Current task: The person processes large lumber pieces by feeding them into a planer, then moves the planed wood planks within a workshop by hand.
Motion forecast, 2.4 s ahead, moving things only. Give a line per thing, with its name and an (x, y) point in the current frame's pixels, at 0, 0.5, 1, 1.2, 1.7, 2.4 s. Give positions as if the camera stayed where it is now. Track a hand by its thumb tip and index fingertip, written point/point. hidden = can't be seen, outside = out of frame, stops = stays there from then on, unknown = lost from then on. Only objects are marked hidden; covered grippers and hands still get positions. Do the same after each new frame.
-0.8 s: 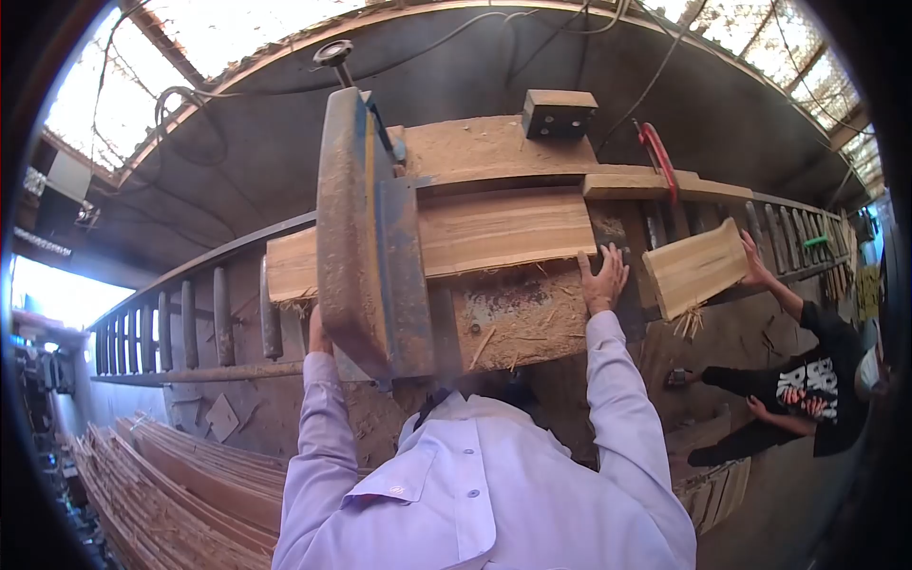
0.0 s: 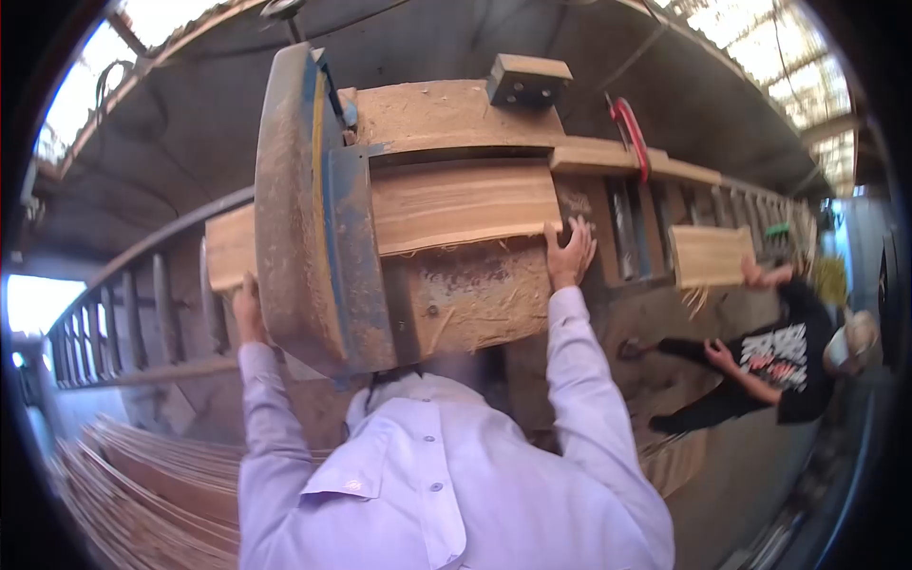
thin wood strip: hidden hidden (253, 288) (255, 307) (263, 452) hidden
left hand: (246, 278)/(261, 284) (243, 274)/(251, 274) (244, 281)/(251, 279) (237, 305)/(243, 302) (248, 467)/(250, 461) (250, 287)/(266, 284)
right hand: (545, 226)/(571, 218) (546, 228)/(570, 219) (544, 227)/(570, 220) (543, 228)/(568, 220) (552, 225)/(568, 223) (471, 233)/(466, 232)

